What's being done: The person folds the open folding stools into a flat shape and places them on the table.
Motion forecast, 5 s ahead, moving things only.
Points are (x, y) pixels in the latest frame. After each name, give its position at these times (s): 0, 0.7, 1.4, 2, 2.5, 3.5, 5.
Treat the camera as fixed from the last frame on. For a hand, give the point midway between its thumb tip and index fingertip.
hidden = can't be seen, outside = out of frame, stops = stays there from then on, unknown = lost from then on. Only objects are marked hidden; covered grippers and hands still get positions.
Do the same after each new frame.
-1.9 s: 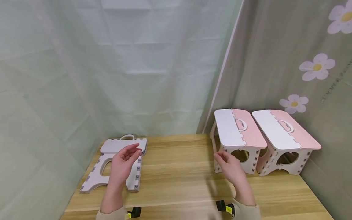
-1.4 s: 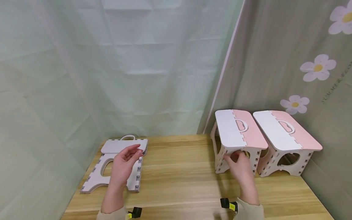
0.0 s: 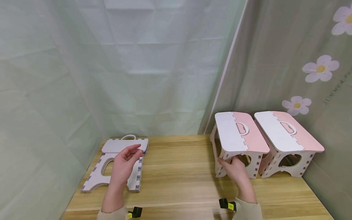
pink and white folding stool: (239, 143) (238, 144) (234, 145) (224, 146) (214, 147) (203, 148) (193, 153)
left hand: (134, 149) (136, 149) (137, 149) (139, 150) (141, 150) (157, 156) (163, 160)
right hand: (219, 158) (218, 158) (215, 161) (213, 169) (208, 168) (204, 166) (202, 167)

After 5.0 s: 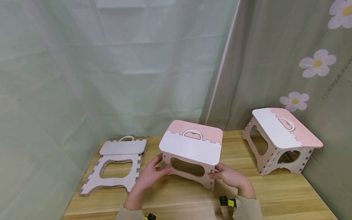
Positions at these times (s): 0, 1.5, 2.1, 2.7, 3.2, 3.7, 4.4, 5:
left hand: (162, 161) (164, 165) (163, 173) stops

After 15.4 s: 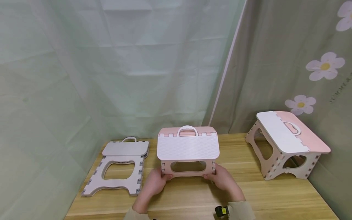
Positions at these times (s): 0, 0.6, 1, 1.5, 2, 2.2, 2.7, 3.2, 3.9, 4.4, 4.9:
left hand: (165, 175) (165, 174) (165, 175) (164, 176) (165, 176) (164, 176) (164, 172) (164, 173) (164, 173) (164, 173) (160, 166)

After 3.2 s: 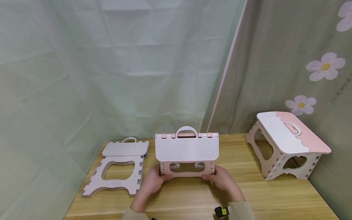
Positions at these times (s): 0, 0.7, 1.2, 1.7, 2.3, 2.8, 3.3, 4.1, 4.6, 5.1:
pink and white folding stool: (187, 154) (187, 155) (187, 156) (187, 156) (187, 158) (187, 158) (187, 158) (179, 149) (175, 156) (173, 163)
left hand: (164, 173) (164, 174) (164, 174) (160, 167) (161, 170) (162, 171) (161, 171) (151, 166) (148, 172) (145, 179)
right hand: (198, 174) (198, 175) (199, 176) (202, 169) (201, 172) (201, 173) (200, 174) (194, 166) (190, 172) (188, 173)

